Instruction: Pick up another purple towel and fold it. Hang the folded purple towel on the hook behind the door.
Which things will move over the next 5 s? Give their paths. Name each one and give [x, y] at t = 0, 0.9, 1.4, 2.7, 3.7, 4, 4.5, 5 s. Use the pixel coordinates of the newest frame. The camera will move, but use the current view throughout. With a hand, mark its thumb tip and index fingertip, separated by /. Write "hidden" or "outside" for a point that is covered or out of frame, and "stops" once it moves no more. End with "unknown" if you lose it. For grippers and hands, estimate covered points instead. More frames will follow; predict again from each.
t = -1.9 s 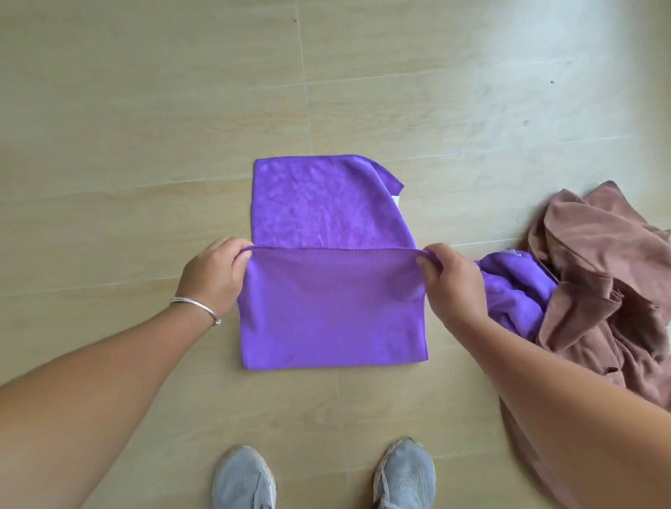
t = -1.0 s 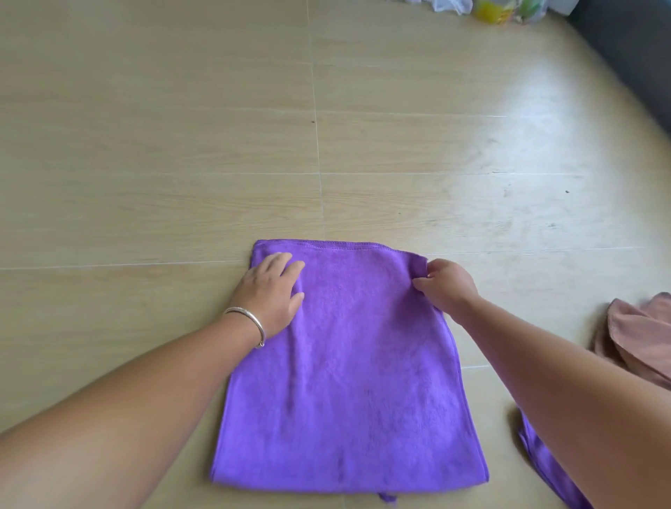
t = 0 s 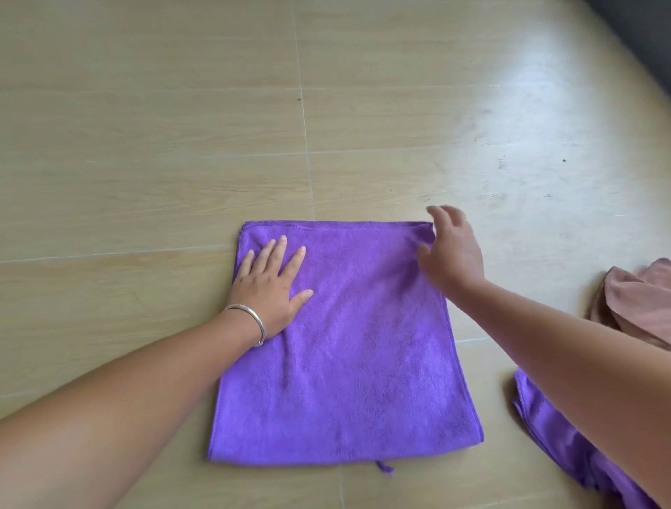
purple towel: [346, 341] [347, 272] [345, 275] hidden hidden hidden hidden hidden
left hand: [310, 287]/[300, 243] [286, 370]/[289, 322] [257, 368]/[260, 365] unknown
right hand: [424, 246]/[429, 211] [387, 371]/[375, 325] [437, 352]/[433, 347] unknown

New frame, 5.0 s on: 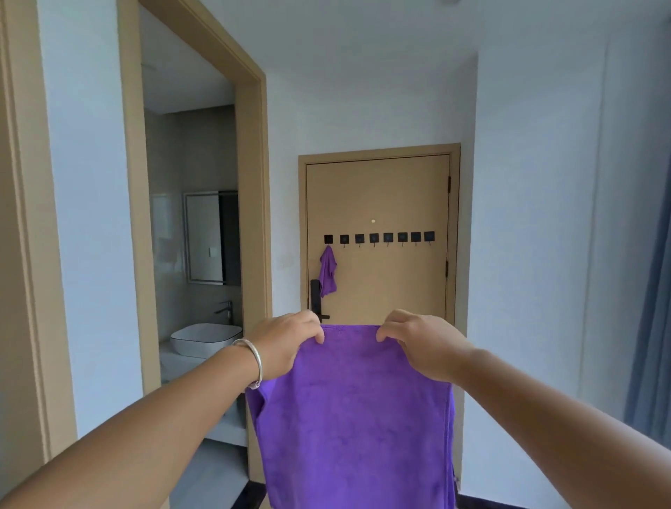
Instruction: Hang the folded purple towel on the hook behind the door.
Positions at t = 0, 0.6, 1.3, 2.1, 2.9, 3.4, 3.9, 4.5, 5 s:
purple towel: [356, 422] [312, 314] [328, 284] [337, 263] [337, 253] [337, 258] [341, 259] [344, 263] [344, 254]
left hand: [291, 339]/[322, 337] [296, 290]/[314, 290] [319, 270]/[325, 272] [334, 253]/[337, 254] [335, 244]/[339, 245] [338, 250]/[340, 253] [336, 254]/[338, 255] [339, 268]/[342, 268] [342, 253]/[342, 244]
right hand: [406, 336]/[375, 335] [352, 288]/[344, 290] [351, 270]/[344, 272] [353, 255]/[349, 256] [353, 246]/[348, 244] [349, 252]/[347, 249] [349, 254]/[346, 251] [343, 259]/[346, 257] [348, 255]/[349, 250]

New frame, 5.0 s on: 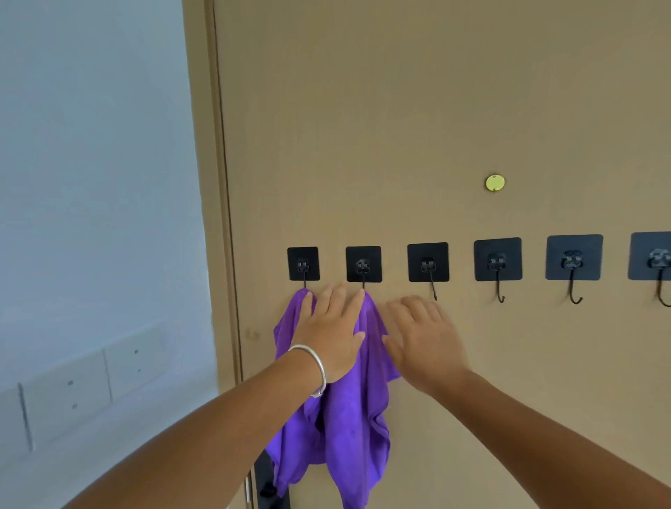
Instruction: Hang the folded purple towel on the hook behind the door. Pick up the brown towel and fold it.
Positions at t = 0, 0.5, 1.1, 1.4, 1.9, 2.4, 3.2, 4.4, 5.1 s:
left hand: [359, 326]/[357, 285] [571, 359]/[553, 301] unknown
right hand: [386, 338]/[392, 312] [591, 380]/[613, 332] unknown

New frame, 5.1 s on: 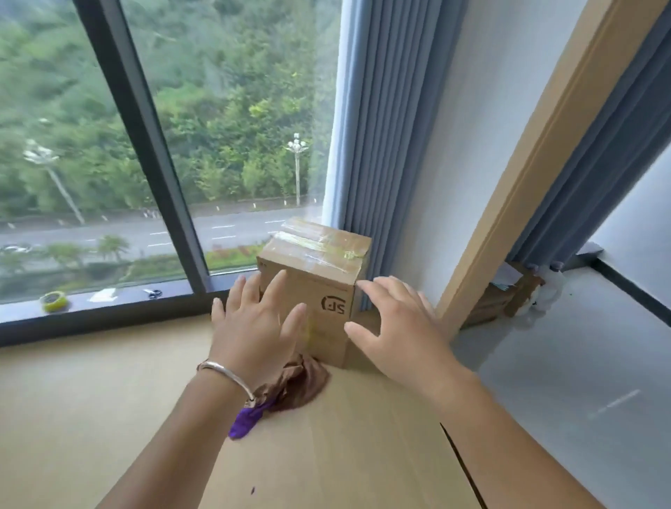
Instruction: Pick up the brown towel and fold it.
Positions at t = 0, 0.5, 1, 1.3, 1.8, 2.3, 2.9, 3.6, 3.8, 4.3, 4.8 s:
brown towel: [291, 380] [291, 380] [291, 380] [291, 380] [291, 380] [267, 391] [262, 386] [257, 385] [252, 386] [243, 393] [221, 394]
left hand: [300, 303]/[282, 267] [230, 291]/[204, 271] [209, 322]/[195, 307] [216, 375]/[207, 363] [239, 394]/[230, 391] [241, 395]/[236, 395] [238, 383]/[239, 382] [207, 383]/[210, 380] [187, 399]/[191, 397] [172, 415]/[173, 414] [152, 425]/[153, 422]
right hand: [346, 318]/[356, 276] [262, 289]/[258, 259] [243, 311]/[239, 294] [247, 353]/[241, 341] [253, 383]/[245, 375] [245, 388]/[235, 388] [227, 365]/[226, 365] [234, 375]/[234, 372] [236, 369]/[238, 367] [231, 365]/[231, 365] [211, 361]/[211, 362]

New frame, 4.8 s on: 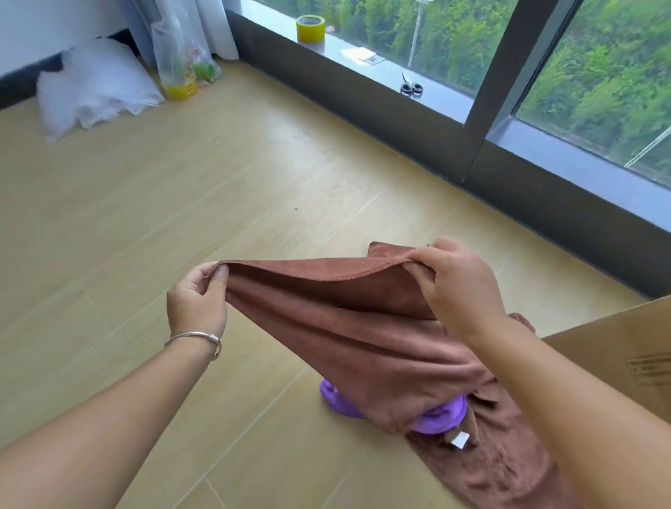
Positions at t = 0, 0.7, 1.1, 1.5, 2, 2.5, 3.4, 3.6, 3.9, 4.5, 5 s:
brown towel: [367, 334] hidden hidden hidden hidden hidden hidden outside outside outside outside

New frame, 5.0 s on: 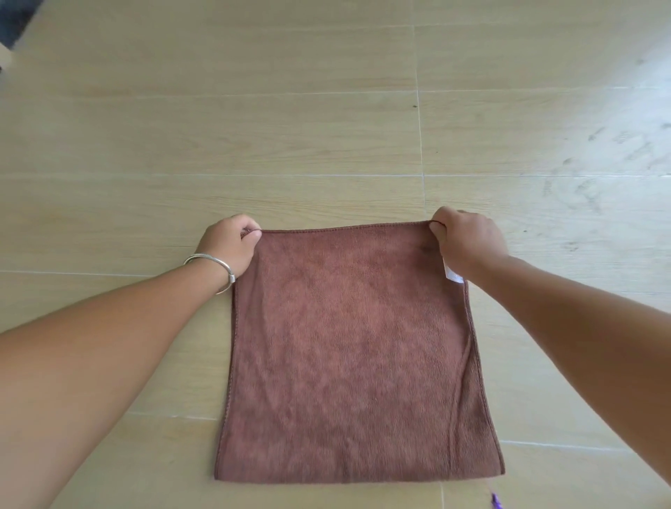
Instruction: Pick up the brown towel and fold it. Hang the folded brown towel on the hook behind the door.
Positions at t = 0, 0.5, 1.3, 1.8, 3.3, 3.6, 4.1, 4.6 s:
brown towel: [354, 355] [354, 352] [355, 304] [357, 277] hidden hidden hidden hidden
left hand: [255, 233]/[260, 237] [304, 286]/[306, 257] [320, 355]/[328, 301] [287, 390]/[301, 339] unknown
right hand: [437, 217]/[441, 226] [389, 280]/[388, 253] [389, 307]/[387, 266] [416, 383]/[400, 332] unknown

